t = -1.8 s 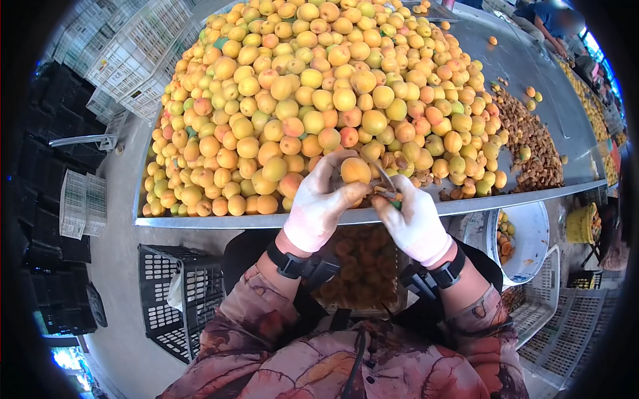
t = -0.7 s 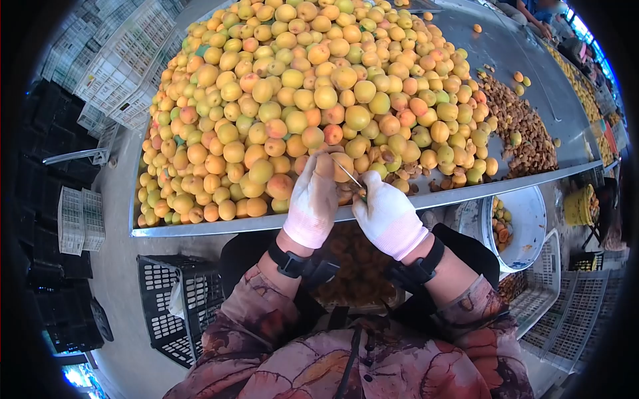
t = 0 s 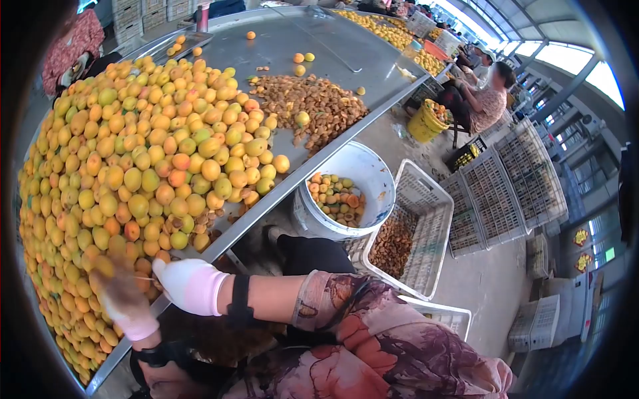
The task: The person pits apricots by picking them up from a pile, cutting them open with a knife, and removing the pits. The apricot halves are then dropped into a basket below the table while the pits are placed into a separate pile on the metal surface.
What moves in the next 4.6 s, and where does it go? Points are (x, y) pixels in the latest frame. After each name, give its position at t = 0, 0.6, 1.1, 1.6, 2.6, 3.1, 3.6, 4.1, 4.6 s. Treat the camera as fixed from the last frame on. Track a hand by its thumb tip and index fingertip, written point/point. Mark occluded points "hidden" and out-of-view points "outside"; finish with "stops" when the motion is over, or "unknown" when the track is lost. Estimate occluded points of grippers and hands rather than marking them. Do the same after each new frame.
curved knife with green handle: (152, 279) (139, 252) (138, 272) (152, 279) (148, 227) (154, 210) (171, 231) (149, 263) (171, 227)
orange apricot: (139, 275) (133, 269) (143, 280) (156, 287) (145, 280) (164, 284) (156, 285) (153, 281) (194, 290)
left hand: (92, 274)/(104, 252) (131, 270)/(140, 263) (138, 269)/(148, 263) (150, 272)/(161, 261) (141, 278)/(147, 262) (174, 285)/(157, 272) (141, 274)/(154, 271) (134, 272)/(153, 269) (199, 291)/(200, 291)
right hand: (166, 283)/(168, 272) (141, 264)/(148, 254) (145, 277)/(152, 268) (153, 289)/(151, 278) (134, 208)/(138, 234) (138, 211)/(145, 226) (164, 202)/(166, 219) (151, 290)/(147, 271) (162, 246)/(172, 240)

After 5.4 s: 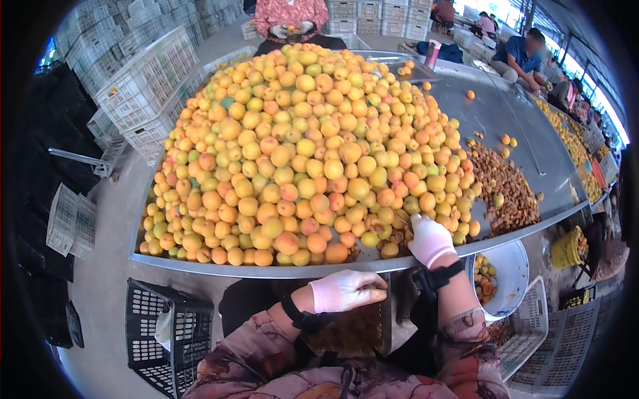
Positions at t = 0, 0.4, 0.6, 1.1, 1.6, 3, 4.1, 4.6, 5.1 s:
curved knife with green handle: (409, 223) (408, 225) (395, 233) (379, 241) (380, 241) (382, 234) (359, 244) stops
yellow-orange apricot: hidden (386, 238) (370, 243) (355, 230) (357, 237) (351, 228) stops
left hand: (383, 295)/(382, 289) (362, 246)/(369, 234) (359, 241)/(373, 228) (346, 239)/(354, 215) (356, 247)/(362, 223) (343, 229)/(359, 218) (351, 236)/(355, 220) (348, 231)/(348, 212) (355, 235)/(351, 219)
right hand: (414, 240)/(416, 226) (387, 247)/(392, 215) (376, 253)/(380, 215) (373, 255)/(376, 242) (373, 255)/(375, 242) (371, 261)/(367, 264) (356, 257)/(364, 247) stops

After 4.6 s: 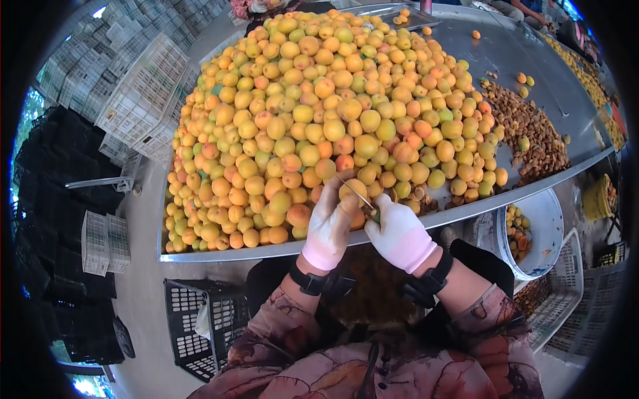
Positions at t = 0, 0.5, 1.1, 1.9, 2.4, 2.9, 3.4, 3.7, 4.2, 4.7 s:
curved knife with green handle: (369, 206) (370, 206) (394, 182) (369, 222) (382, 215) (421, 168) (411, 163) (407, 165) (400, 152) (367, 195)
yellow-orange apricot: (352, 194) (354, 194) (357, 200) (355, 226) (338, 219) (372, 229) (370, 223) (370, 221) (357, 203) (355, 204)
left hand: (351, 195)/(352, 174) (360, 199)/(357, 182) (347, 197)/(353, 185) (365, 219)/(369, 218) (325, 198)/(349, 211) (380, 228)/(378, 218) (365, 195)/(370, 212) (368, 198)/(378, 201) (354, 188)/(363, 195) (362, 208)/(358, 194)
right hand: (370, 221)/(377, 211) (372, 220)/(378, 210) (374, 192)/(376, 191) (355, 222)/(368, 215) (364, 225)/(370, 230) (398, 165)/(391, 189) (385, 164)/(386, 179) (399, 148)/(399, 166) (376, 159)/(376, 169) (356, 205)/(369, 195)

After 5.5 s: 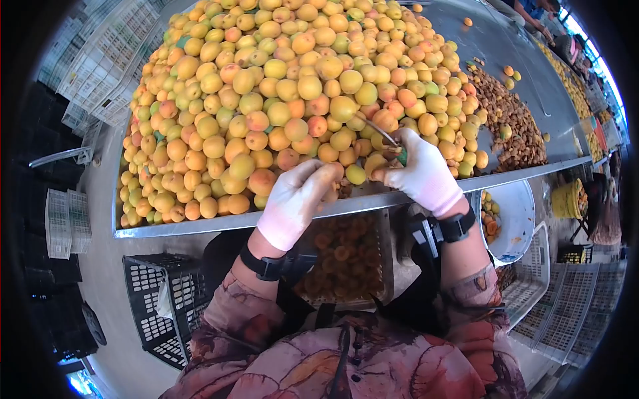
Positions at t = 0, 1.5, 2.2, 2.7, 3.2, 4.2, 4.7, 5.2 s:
curved knife with green handle: (394, 145) (348, 179) (339, 174) (338, 177) (382, 149) (391, 146) (381, 148) (419, 131)
golden apricot: (377, 167) (332, 163) (326, 159) (324, 157) (322, 159) (341, 191) (349, 176) (351, 199)
left hand: (331, 170)/(340, 183) (332, 171)/(335, 144) (318, 153)/(331, 144) (313, 150)/(329, 143) (303, 148)/(324, 140) (331, 172)/(356, 185) (346, 177)/(350, 157) (336, 171)/(360, 191)
right hand: (379, 173)/(390, 143) (345, 195)/(347, 174) (337, 192)/(344, 174) (339, 192)/(346, 179) (353, 162)/(355, 155) (367, 145)/(361, 161) (362, 148)/(358, 146) (402, 127)/(384, 117)

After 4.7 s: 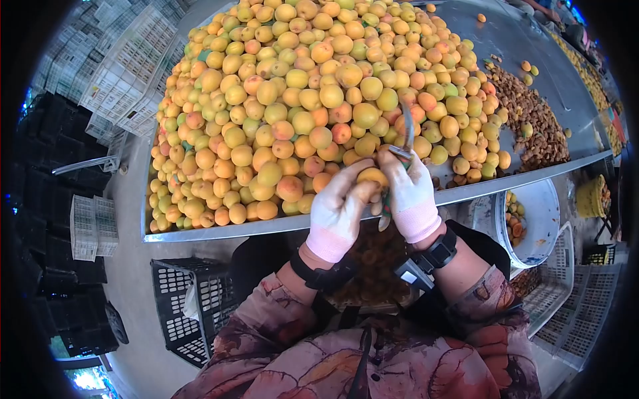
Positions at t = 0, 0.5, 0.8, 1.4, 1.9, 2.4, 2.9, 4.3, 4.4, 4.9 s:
curved knife with green handle: (402, 153) (437, 135) (435, 141) (427, 134) (416, 144) (447, 116) (422, 130) (381, 181) stops
golden apricot: (371, 182) (375, 203) (374, 201) (370, 199) (371, 190) (355, 169) (353, 173) hidden hidden hidden
left hand: (368, 183)/(373, 163) (359, 177)/(383, 195) (357, 174)/(379, 193) (353, 171)/(373, 188) (353, 159)/(375, 186) (366, 160)/(369, 158) (379, 167)/(372, 166) (356, 180)/(351, 154) (357, 183)/(348, 155) (351, 171)/(345, 145)
right hand: (384, 154)/(380, 152) (420, 132)/(403, 123) (402, 140)/(394, 130) (408, 133)/(398, 127) (411, 128)/(402, 121) (433, 113)/(419, 106) (415, 138)/(422, 128) (379, 189)/(376, 175) (379, 189)/(376, 177) (374, 190)/(375, 176)

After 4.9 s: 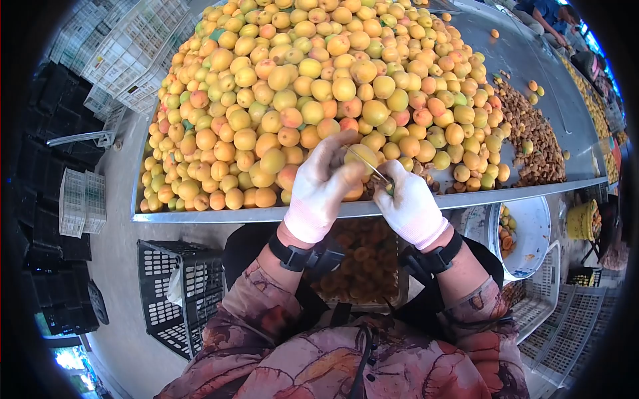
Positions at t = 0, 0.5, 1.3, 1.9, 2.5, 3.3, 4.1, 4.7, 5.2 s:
curved knife with green handle: (383, 180) (374, 176) (400, 153) (376, 192) (409, 169) (425, 158) (434, 147) (415, 136) (410, 151)
yellow-green apricot: (360, 161) (353, 155) (363, 165) (358, 193) (342, 183) (370, 200) (358, 177) hidden hidden
small orange apricot: hidden hidden hidden hidden hidden hidden hidden (408, 147) (366, 163)
left hand: (363, 165)/(357, 139) (355, 155)/(356, 143) (348, 155)/(364, 149) (351, 170)/(368, 174) (353, 183)/(345, 168) (357, 162)/(378, 193) (338, 144)/(368, 170) (375, 184)/(383, 182) (350, 154)/(367, 145)
right hand: (379, 187)/(381, 174) (367, 190)/(373, 174) (379, 157)/(382, 155) (358, 186)/(370, 181) (377, 174)/(377, 190) (430, 130)/(427, 149) (433, 118)/(419, 139) (408, 151)/(418, 135) (385, 174)/(391, 143)

